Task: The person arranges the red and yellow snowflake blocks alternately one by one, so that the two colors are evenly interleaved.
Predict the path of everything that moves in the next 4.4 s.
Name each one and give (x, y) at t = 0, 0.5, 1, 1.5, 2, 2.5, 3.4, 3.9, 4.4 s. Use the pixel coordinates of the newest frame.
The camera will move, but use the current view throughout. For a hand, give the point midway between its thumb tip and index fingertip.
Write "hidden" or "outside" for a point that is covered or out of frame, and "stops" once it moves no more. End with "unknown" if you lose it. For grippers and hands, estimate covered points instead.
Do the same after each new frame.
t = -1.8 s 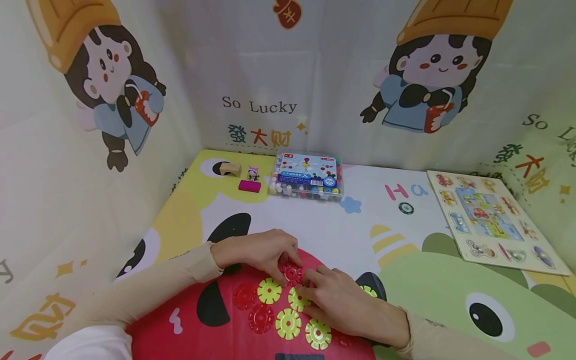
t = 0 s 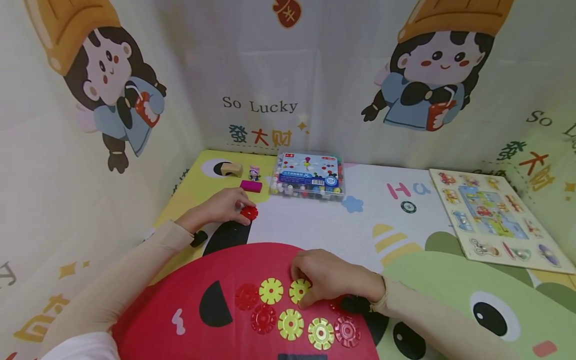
yellow snowflake block: (300, 291) (297, 292) (275, 217) (268, 213) stops
red snowflake block: (247, 297) (247, 297) (247, 297) (247, 297) (247, 297) (247, 297) (253, 296) (285, 219) (286, 214)
left hand: (251, 216) (251, 216) (251, 216) (251, 216) (254, 214) (269, 215) stops
right hand: (295, 300) (288, 305) (270, 222) (263, 218) (255, 236) (244, 307) (244, 307) (275, 227) (281, 218)

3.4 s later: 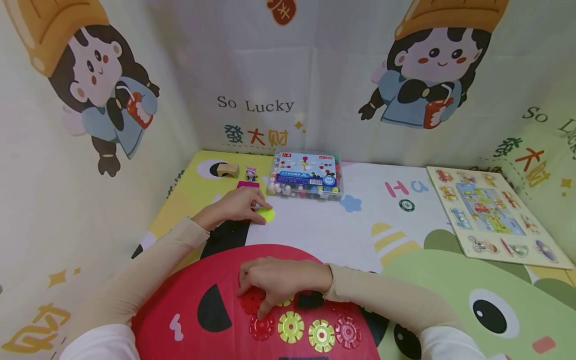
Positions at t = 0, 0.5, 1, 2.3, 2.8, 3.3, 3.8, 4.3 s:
red snowflake block: (252, 300) (283, 220) (284, 215) (286, 214) (286, 214) (286, 214) (286, 214) hidden
yellow snowflake block: (283, 300) (283, 300) (283, 300) (286, 287) (305, 215) stops
left hand: (268, 216) (267, 217) (268, 217) (287, 220) (287, 220) (294, 219) (307, 222) (306, 222)
right hand: (243, 312) (273, 228) (280, 219) (279, 296) (300, 221) (287, 245) (254, 344) (261, 338)

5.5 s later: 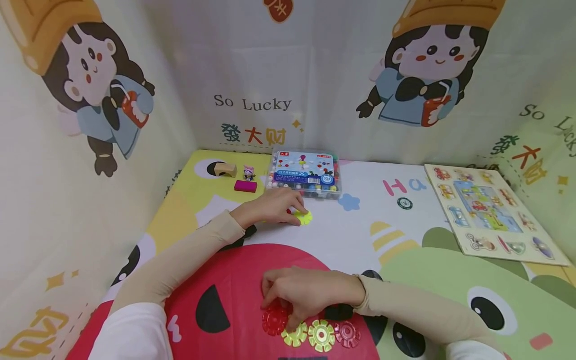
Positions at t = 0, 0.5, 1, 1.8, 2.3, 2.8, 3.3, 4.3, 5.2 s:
red snowflake block: (275, 319) (275, 324) (273, 329) (323, 217) (323, 218) (323, 218) (323, 218) (323, 218) hidden
yellow snowflake block: (294, 333) (294, 333) (294, 333) (294, 333) (294, 333) (287, 331) (286, 339) (343, 220) (345, 222)
left hand: (305, 221) (304, 221) (305, 221) (305, 221) (322, 221) (327, 223) (327, 222) (327, 223) (348, 228)
right hand: (271, 330) (272, 338) (268, 344) (319, 222) (300, 270) (281, 340) (281, 353) (340, 225) (338, 313)

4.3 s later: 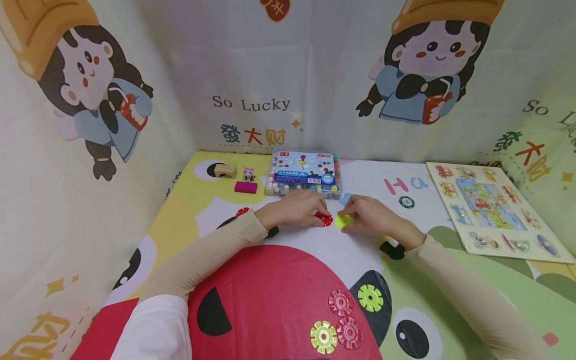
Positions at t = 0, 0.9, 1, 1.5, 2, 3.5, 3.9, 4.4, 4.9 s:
red snowflake block: (340, 302) (343, 303) (343, 303) (345, 307) (363, 239) (364, 227) stops
yellow snowflake block: (324, 337) (324, 337) (324, 337) (324, 337) (324, 337) (314, 345) (311, 352) (330, 319) (388, 227)
left hand: (327, 223) (349, 228) (349, 228) (349, 228) (349, 228) (371, 233) stops
right hand: (341, 225) (339, 315) (339, 315) (339, 321) (359, 247) (313, 354) outside (328, 326) (388, 231)

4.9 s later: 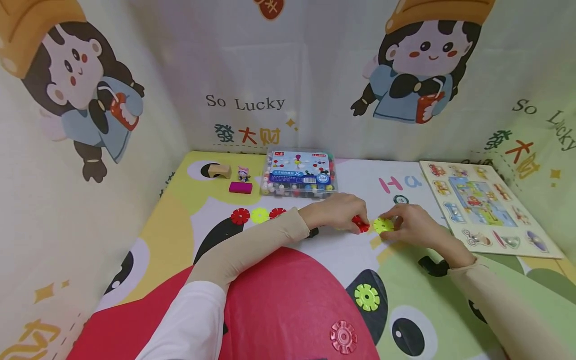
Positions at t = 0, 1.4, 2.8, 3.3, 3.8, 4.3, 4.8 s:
red snowflake block: (343, 337) (342, 338) (401, 227) stops
yellow snowflake block: (367, 297) (367, 297) (367, 297) (367, 297) (366, 306) (371, 312) (398, 274)
left hand: (366, 232) (385, 233) (384, 233) (400, 231) (404, 235) stops
right hand: (383, 230) (339, 350) (400, 233) (387, 271) (359, 322) (361, 329) (393, 284)

